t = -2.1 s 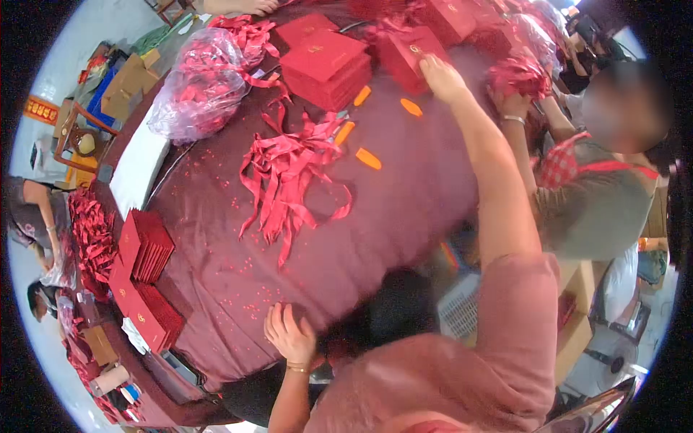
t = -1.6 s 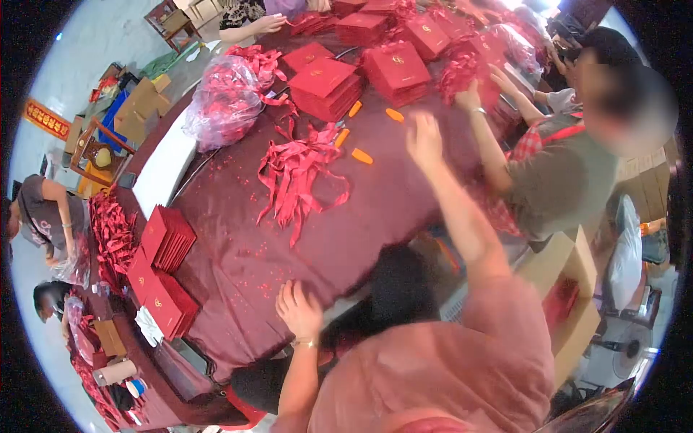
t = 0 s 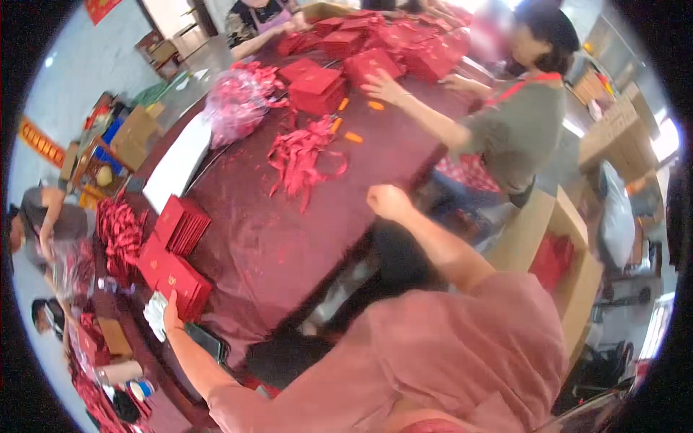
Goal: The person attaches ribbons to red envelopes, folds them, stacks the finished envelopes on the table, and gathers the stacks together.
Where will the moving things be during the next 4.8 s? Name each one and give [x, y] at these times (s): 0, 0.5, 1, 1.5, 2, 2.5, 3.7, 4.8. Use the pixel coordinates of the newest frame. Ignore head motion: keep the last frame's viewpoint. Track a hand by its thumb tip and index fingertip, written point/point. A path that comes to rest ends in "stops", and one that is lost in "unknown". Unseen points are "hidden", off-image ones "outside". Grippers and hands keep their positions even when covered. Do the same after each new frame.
stack of flat red envelopes: [182, 288] [189, 284] [191, 283] [195, 282] [238, 266] [288, 242] [267, 244] [260, 230]
left hand: [172, 290]/[178, 286] [181, 284]/[186, 285] [183, 284]/[188, 284] [188, 285]/[195, 284] [225, 278]/[225, 276] [280, 250]/[254, 252] [260, 254]/[256, 249] [257, 247]/[231, 247]
right hand: [371, 200]/[372, 200] [370, 200]/[373, 199] [371, 199]/[373, 199] [371, 200]/[373, 200] [369, 202]/[370, 198] [371, 201]/[373, 199] [279, 244]/[280, 227] [283, 234]/[290, 203]

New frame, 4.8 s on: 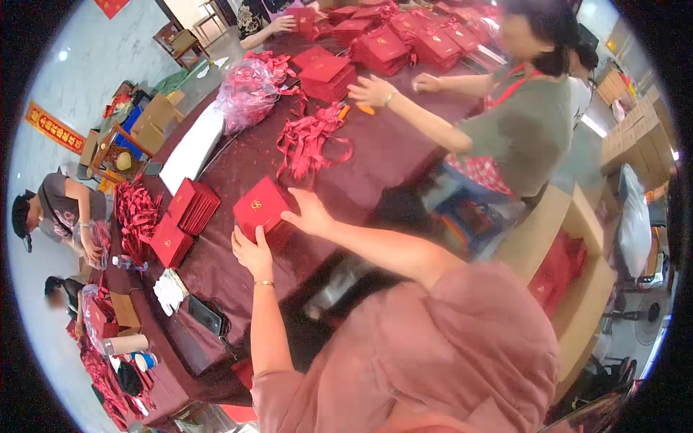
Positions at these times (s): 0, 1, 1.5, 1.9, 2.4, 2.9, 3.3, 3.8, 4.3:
white tissue: [167, 292] [167, 292] [167, 292] [167, 292] [167, 292] [165, 291] [173, 285] [162, 286] [141, 303]
left hand: [259, 227]/[235, 227] [217, 428]/[116, 390] outside outside [192, 299]/[188, 298] [169, 294]/[157, 299] [167, 298]/[165, 301] [147, 300]/[146, 302] [126, 314]/[125, 313]
right hand: [284, 216]/[293, 187] [317, 208]/[316, 204] [322, 209]/[320, 205] [320, 214]/[318, 210] [320, 215]/[317, 212] [323, 217]/[321, 215] [325, 217]/[322, 216] [321, 219]/[318, 218] [320, 220]/[318, 218]

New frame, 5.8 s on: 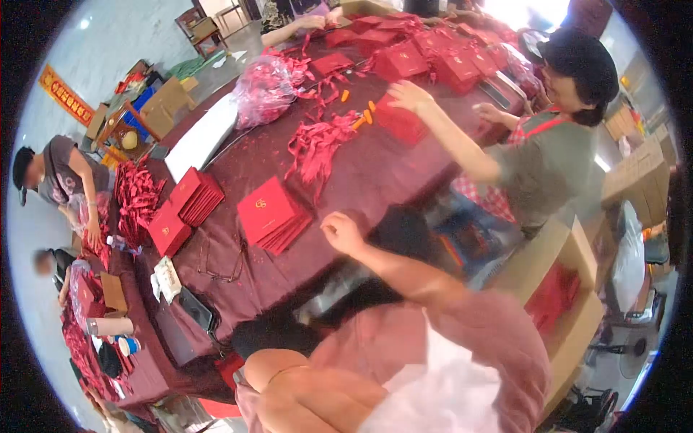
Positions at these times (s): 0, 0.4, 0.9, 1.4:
white tissue: [439, 390] [514, 344] [187, 387] [241, 389]
left hand: outside [136, 426]/outside [219, 432]/outside outside

